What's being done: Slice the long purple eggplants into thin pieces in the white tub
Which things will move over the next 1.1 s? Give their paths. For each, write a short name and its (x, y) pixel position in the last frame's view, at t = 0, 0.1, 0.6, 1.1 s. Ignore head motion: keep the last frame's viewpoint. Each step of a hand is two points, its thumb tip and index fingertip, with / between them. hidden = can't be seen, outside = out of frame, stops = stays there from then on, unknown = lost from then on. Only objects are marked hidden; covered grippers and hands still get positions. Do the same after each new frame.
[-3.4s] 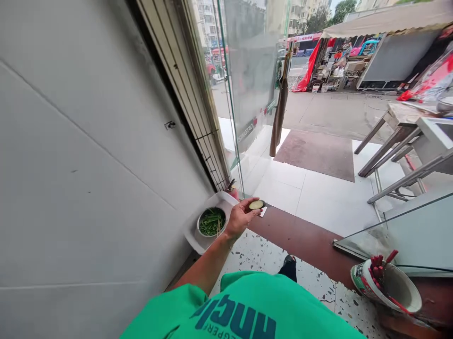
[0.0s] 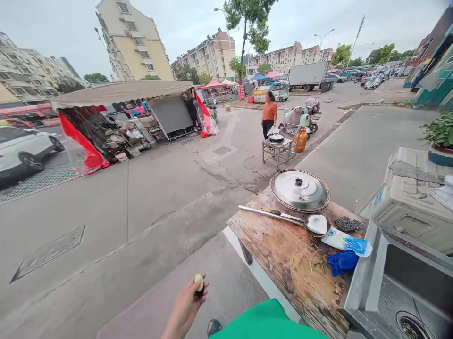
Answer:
short cut eggplant piece: (199, 284) (169, 279) (81, 225) (103, 185)
left hand: (202, 277)/(204, 274) (173, 274)/(176, 272) (82, 223)/(85, 216) (108, 181)/(103, 186)

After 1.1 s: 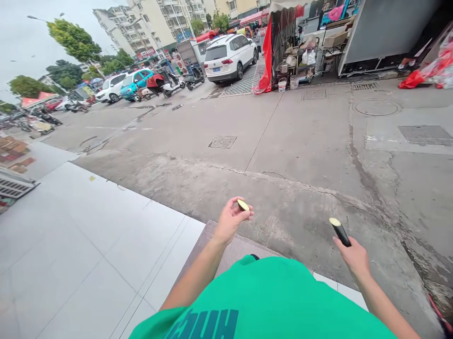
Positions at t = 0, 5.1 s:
short cut eggplant piece: (243, 205) (322, 48)
left hand: (251, 210)/(244, 201) (322, 47)/(322, 48)

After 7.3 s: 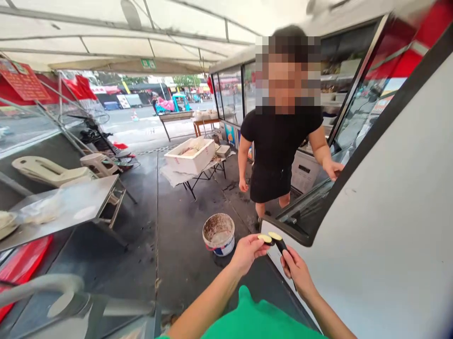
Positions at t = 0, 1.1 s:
short cut eggplant piece: (265, 239) (293, 276)
long cut purple eggplant: (282, 249) (307, 286)
left hand: (266, 238)/(267, 237) (298, 264)/(298, 269)
right hand: (283, 249)/(279, 245) (309, 288)/(301, 283)

